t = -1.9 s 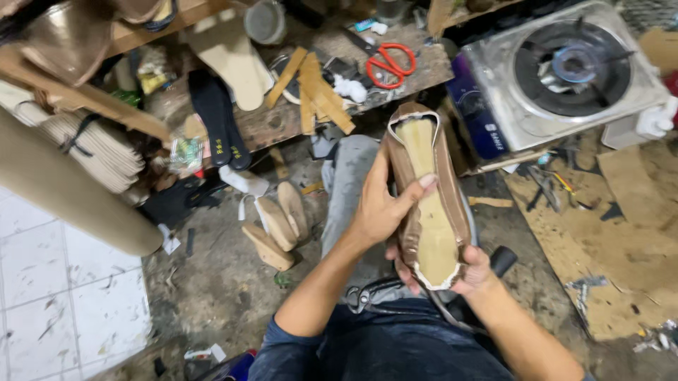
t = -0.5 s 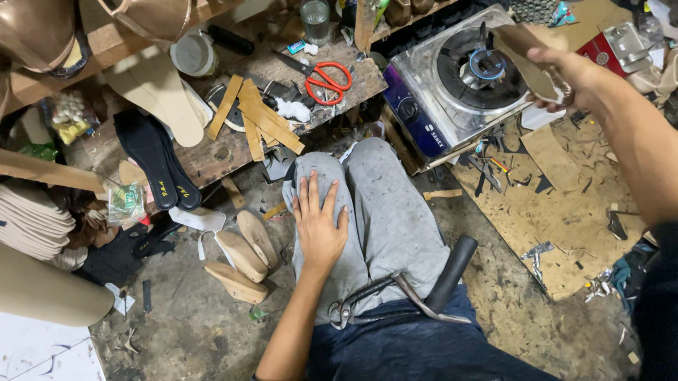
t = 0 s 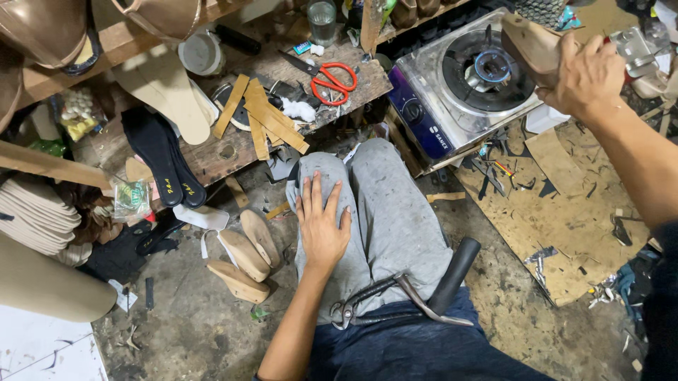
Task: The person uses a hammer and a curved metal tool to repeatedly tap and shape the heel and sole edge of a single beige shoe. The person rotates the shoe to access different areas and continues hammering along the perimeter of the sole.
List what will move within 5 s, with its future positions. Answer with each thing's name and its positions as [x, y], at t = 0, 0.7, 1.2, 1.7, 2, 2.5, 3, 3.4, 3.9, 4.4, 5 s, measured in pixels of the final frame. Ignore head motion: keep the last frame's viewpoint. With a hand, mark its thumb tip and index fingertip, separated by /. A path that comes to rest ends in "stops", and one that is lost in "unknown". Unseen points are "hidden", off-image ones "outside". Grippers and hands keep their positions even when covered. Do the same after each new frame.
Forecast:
bronze-beige shoe on a last: [538, 51] [496, 83] [374, 191] [362, 199] [326, 197] [330, 190] [360, 232] [373, 231] [375, 233] stops
dark metal lasting pincers: [367, 304] [367, 304] [367, 304] [367, 304] [367, 304] [361, 306] [424, 232] [421, 241] [410, 227] [403, 206] [405, 202]
left hand: [347, 211]/[339, 182] [339, 201]/[332, 179] [326, 177]/[332, 168] [322, 203]/[317, 158] [334, 192]/[291, 146] [346, 191]/[284, 133] [336, 174]/[348, 180] [361, 163]/[379, 183] [364, 163]/[380, 184] [361, 159]/[374, 179] [368, 159]/[374, 180]
right hand: [531, 93]/[575, 33] [498, 100]/[512, 95] [413, 237]/[405, 176] [420, 235]/[375, 202] [387, 221]/[351, 246] [367, 304]/[351, 289] [416, 250]/[423, 245] [412, 257]/[401, 254] [399, 237]/[409, 246] [402, 227]/[414, 217] [434, 212]/[435, 209]

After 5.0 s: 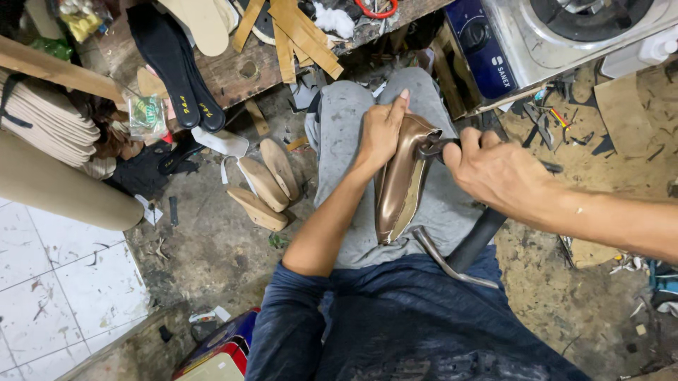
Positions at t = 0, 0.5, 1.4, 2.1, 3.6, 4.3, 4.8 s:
bronze-beige shoe on a last: [404, 178] [405, 181] [405, 180] [406, 183] [400, 183] [370, 130] [367, 141]
dark metal lasting pincers: [445, 148] [436, 139] [446, 134] [438, 144] [463, 152] [419, 159] [410, 173]
left hand: [405, 93]/[407, 118] [405, 93]/[408, 116] [405, 94]/[407, 117] [406, 99]/[411, 122] [399, 98]/[408, 125] [338, 67]/[373, 105] [327, 83]/[360, 120]
right hand: [473, 163]/[476, 159] [482, 153]/[467, 136] [487, 144]/[474, 129] [479, 178]/[467, 166] [452, 170]/[467, 169] [447, 186]/[433, 160] [410, 191]/[429, 180]

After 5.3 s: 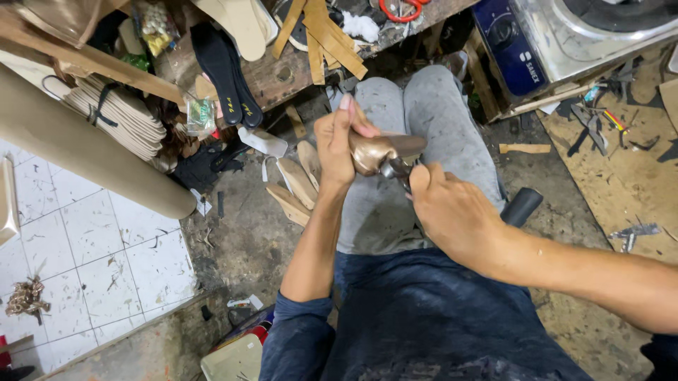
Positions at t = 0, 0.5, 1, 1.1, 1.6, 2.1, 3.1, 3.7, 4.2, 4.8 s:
bronze-beige shoe on a last: [381, 150] [378, 161] [376, 162] [373, 164] [374, 166] [372, 168] [369, 170] [367, 169] [407, 118] [428, 119]
dark metal lasting pincers: [403, 174] [394, 187] [385, 190] [385, 191] [387, 196] [382, 197] [380, 204] [374, 199] [404, 255] [404, 255]
curved metal tool with black handle: [515, 214] [515, 214] [515, 214] [515, 214] [515, 214] [515, 214] [515, 214] [515, 214] [504, 230] [586, 183]
left hand: [341, 104]/[364, 134] [325, 123]/[351, 151] [323, 133]/[345, 157] [319, 136]/[341, 159] [319, 136]/[340, 162] [312, 144]/[334, 169] [305, 148]/[322, 172] [300, 146]/[321, 170] [310, 94]/[326, 110] [337, 91]/[358, 107]
right hand: [417, 194]/[429, 186] [403, 208]/[420, 200] [408, 211]/[411, 202] [399, 212]/[410, 202] [398, 220]/[413, 211] [388, 221]/[402, 211] [386, 229]/[400, 216] [382, 222]/[390, 208] [496, 244]/[469, 221] [541, 186]/[526, 152]

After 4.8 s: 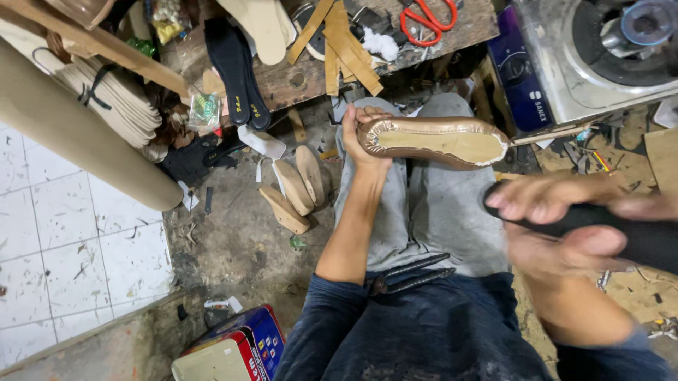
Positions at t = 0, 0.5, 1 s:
curved metal tool with black handle: [593, 228] [419, 158] [441, 178]
right hand: [554, 227]/[538, 191] [415, 174]/[418, 169] [424, 190]/[439, 166]

